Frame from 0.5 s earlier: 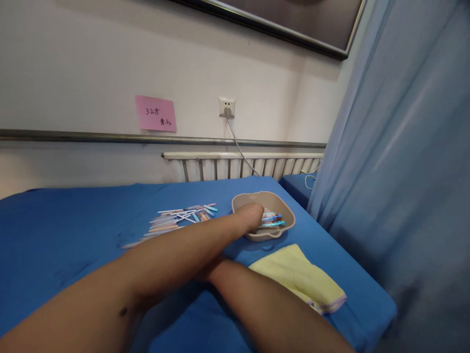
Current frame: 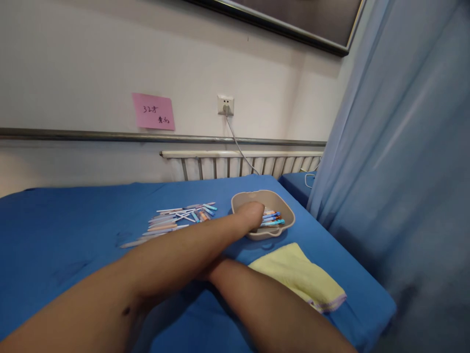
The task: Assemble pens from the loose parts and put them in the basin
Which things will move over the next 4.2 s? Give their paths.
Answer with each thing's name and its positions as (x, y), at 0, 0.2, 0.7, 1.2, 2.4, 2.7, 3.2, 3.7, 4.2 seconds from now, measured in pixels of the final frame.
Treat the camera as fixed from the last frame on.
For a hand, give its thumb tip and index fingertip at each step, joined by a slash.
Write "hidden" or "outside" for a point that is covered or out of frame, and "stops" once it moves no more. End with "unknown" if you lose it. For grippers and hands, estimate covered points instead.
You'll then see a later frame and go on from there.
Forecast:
assembled light blue pen: (267, 214) (267, 214) (259, 227) stops
pale pinkish-grey pen barrel: (143, 267) (143, 267) (143, 267) (143, 267) (135, 271) (140, 275) (141, 283) (142, 279) (145, 276)
white ink refill: hidden hidden hidden hidden (178, 252) (176, 255) (175, 258) (173, 261) (196, 235)
left hand: (262, 221)/(259, 218) (262, 217)/(260, 215) (126, 261)/(127, 262) (120, 264)/(127, 264) (122, 279)/(135, 271) (126, 280)/(139, 275) (131, 285)/(140, 285) (132, 282)/(140, 283) (137, 279)/(143, 281)

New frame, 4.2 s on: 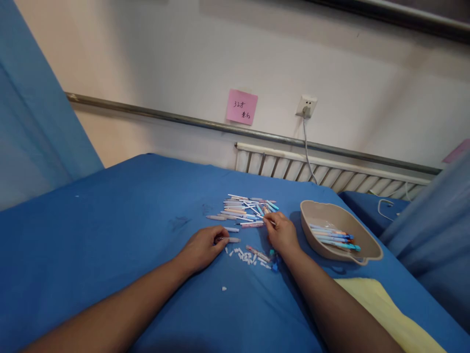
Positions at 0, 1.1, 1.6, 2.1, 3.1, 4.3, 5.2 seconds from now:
white ink refill: hidden hidden hidden (254, 202) (254, 245) (255, 245) (253, 249)
right hand: (266, 220)/(263, 220) (256, 212)/(255, 212) (250, 213)/(245, 211) (260, 212)/(254, 207) (259, 249)/(249, 244) (261, 248)/(251, 244) (258, 252)/(249, 249)

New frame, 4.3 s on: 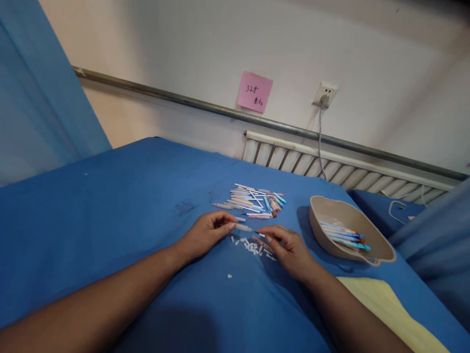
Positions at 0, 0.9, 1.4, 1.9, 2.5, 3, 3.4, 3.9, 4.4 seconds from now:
pale pinkish-grey pen barrel: (242, 227) (241, 231) (244, 238) (251, 250) (244, 224) (240, 219) (241, 221) stops
white ink refill: (262, 235) (260, 239) (257, 242) (271, 253) (254, 214) (247, 207) (249, 206) (251, 210) (256, 220)
pink patterned pen top: (262, 243) (262, 243) (262, 243) (262, 243) (262, 243) (262, 243) (262, 243) (262, 239) (275, 222)
left hand: (236, 226)/(237, 225) (238, 233)/(239, 224) (246, 242)/(244, 239) (252, 256)/(257, 254) (245, 231)/(246, 231) (241, 227)/(242, 227) stops
right hand: (268, 238)/(258, 234) (265, 242)/(255, 239) (262, 241)/(257, 241) (292, 219)/(267, 221) (283, 224)/(280, 222) (284, 247)/(276, 241) (290, 241)/(279, 233) (270, 245)/(265, 238) (285, 226)/(277, 223)

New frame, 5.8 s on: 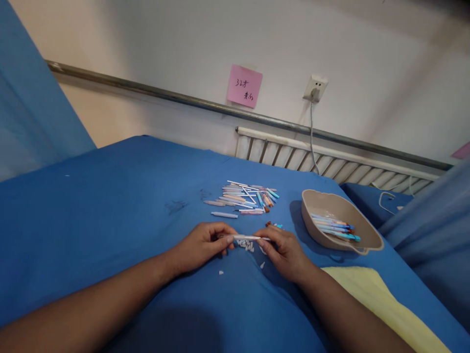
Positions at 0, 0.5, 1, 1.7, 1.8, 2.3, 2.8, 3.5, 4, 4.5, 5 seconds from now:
pale pinkish-grey pen barrel: (238, 236) (234, 236) (240, 236) (240, 238) (238, 236) (245, 232) (327, 225) hidden hidden hidden hidden
grey-blue pen top: hidden hidden hidden hidden hidden hidden (277, 236) hidden hidden (264, 237) (264, 232)
left hand: (235, 240)/(240, 242) (236, 239)/(241, 225) (236, 237)/(237, 239) (237, 235)/(236, 240) (237, 241)/(237, 235) (236, 244)/(239, 228) (238, 235)/(237, 233) (224, 222)/(224, 219) (206, 202)/(207, 200) (213, 208)/(213, 206) (218, 211)/(221, 209)
right hand: (260, 242)/(253, 241) (258, 242)/(251, 240) (258, 243)/(251, 240) (259, 243)/(252, 239) (259, 242)/(252, 239) (267, 238)/(261, 233) (344, 233)/(341, 234) (274, 231)/(269, 231) (280, 241)/(273, 239) (274, 243)/(271, 239) (272, 238)/(267, 233)

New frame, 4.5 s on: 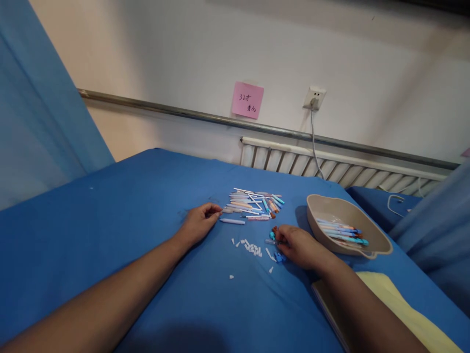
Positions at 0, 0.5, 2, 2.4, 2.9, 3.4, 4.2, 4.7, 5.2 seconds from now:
light blue pen barrel: (233, 222) (233, 222) (233, 222) (233, 222) (231, 218) (236, 219) (220, 200) (214, 197) (214, 197)
grey-blue pen top: (272, 241) (272, 237) (260, 235) stops
left hand: (222, 214)/(223, 212) (227, 216)/(230, 214) (226, 223)/(231, 218) (224, 224)/(230, 219) (223, 222)/(228, 216) (238, 221)/(238, 221) (221, 199)/(222, 207) (214, 193)/(219, 200) (213, 193)/(219, 199)
right hand: (282, 247)/(279, 243) (279, 242)/(275, 237) (274, 271)/(279, 237) (250, 239)/(259, 217) (273, 221)/(270, 216) (262, 225)/(258, 225) (262, 227)/(258, 228) (262, 228)/(258, 229) (264, 215)/(260, 214)

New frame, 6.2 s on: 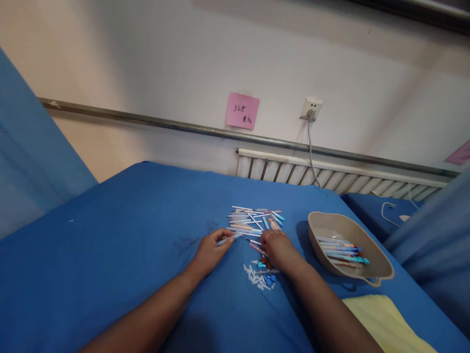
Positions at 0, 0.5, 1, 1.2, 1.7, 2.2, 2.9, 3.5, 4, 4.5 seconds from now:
light blue pen barrel: (228, 238) (228, 239) (229, 237) (231, 239) (236, 249) (235, 246) (232, 241) (220, 231) stops
white ink refill: (250, 233) (252, 234) (255, 235) (254, 237) (255, 249) (251, 244) (253, 239) (259, 245) stops
left hand: (235, 238)/(235, 237) (235, 238)/(235, 237) (235, 238)/(236, 237) (236, 239)/(237, 237) (240, 252)/(242, 248) (239, 249)/(240, 240) (237, 244)/(238, 240) (228, 230)/(225, 229) stops
right hand: (265, 246)/(262, 245) (265, 239)/(261, 239) (264, 236)/(261, 239) (262, 237)/(260, 240) (254, 250)/(250, 247) (254, 245)/(252, 246) (263, 235)/(264, 245) (271, 234)/(270, 240) (260, 215)/(255, 214) (255, 218)/(255, 219)

